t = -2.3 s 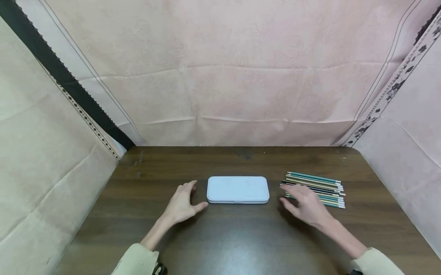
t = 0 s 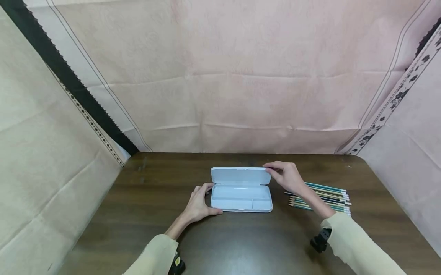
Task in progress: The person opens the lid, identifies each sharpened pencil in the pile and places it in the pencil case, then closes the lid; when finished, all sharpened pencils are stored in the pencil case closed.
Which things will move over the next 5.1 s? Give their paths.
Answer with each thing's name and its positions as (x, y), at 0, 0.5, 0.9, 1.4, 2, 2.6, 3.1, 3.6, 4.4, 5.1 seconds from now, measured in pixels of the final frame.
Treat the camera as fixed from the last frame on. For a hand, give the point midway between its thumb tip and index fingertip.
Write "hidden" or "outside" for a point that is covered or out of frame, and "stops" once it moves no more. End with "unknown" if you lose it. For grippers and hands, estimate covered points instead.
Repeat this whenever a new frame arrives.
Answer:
teal striped pencil: (314, 210) (314, 210) (314, 210) (314, 210) (314, 210) (314, 210) (323, 211) (317, 206) (287, 200) (267, 197)
right hand: (263, 170) (267, 163) (267, 164) (289, 182) (330, 214) (335, 216) (335, 215) (330, 213) (296, 201) (278, 199)

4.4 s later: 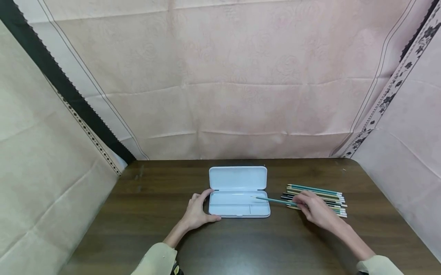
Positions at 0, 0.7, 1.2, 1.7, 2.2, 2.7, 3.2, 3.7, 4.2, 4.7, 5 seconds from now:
teal striped pencil: (283, 202) (264, 200) (252, 200) (245, 199) (241, 201) stops
right hand: (293, 205) (275, 203) (264, 200) (258, 200) (253, 201) (252, 202) (261, 199) (296, 201) (322, 213) (332, 217) (333, 217)

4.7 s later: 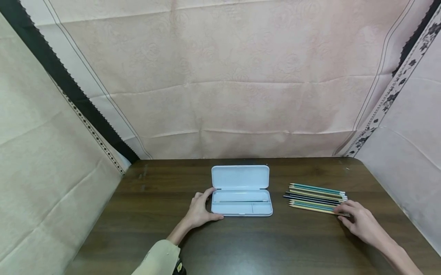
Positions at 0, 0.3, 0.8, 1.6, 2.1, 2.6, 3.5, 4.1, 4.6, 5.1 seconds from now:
yellow pencil: (319, 211) (319, 211) (320, 211) (319, 210) (313, 208) (297, 204) (265, 197) (252, 196) (246, 198) (242, 199)
right hand: (335, 216) (336, 216) (335, 216) (334, 215) (327, 212) (309, 205) (280, 199) (266, 199) (260, 199) (256, 199)

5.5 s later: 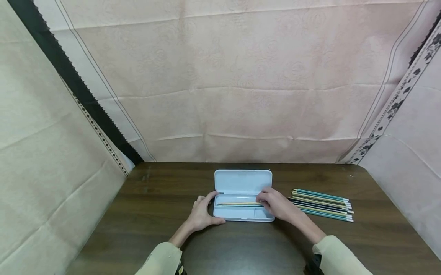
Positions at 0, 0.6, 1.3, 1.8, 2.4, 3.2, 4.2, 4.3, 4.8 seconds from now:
teal striped pencil: (323, 216) (323, 216) (323, 216) (323, 216) (323, 216) (322, 217) (301, 207) (298, 206) (281, 204)
right hand: (257, 205) (275, 204) (328, 215) (339, 219) (338, 220) (337, 220) (314, 210) (309, 208) (292, 206)

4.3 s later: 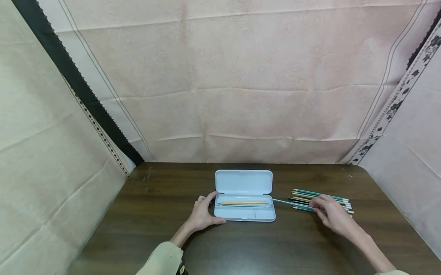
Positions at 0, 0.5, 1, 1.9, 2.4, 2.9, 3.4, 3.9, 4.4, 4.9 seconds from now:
teal striped pencil: (298, 205) (281, 203) (267, 203) (249, 203) (245, 204) stops
right hand: (309, 208) (292, 206) (281, 206) (264, 206) (259, 205) (263, 204) (298, 204) (320, 214) (335, 218) (336, 218)

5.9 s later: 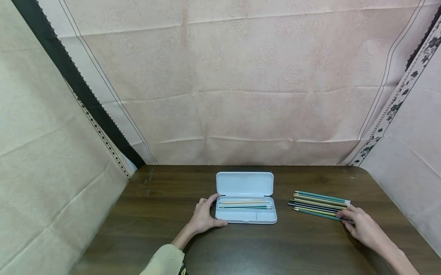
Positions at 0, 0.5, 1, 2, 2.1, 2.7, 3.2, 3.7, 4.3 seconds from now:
teal striped pencil: (324, 215) (324, 217) (317, 214) (293, 210) (290, 209) (275, 205) (264, 204) (255, 205) (248, 205)
right hand: (338, 220) (337, 220) (329, 217) (305, 210) (302, 209) (287, 206) (277, 206) (268, 204) (261, 205)

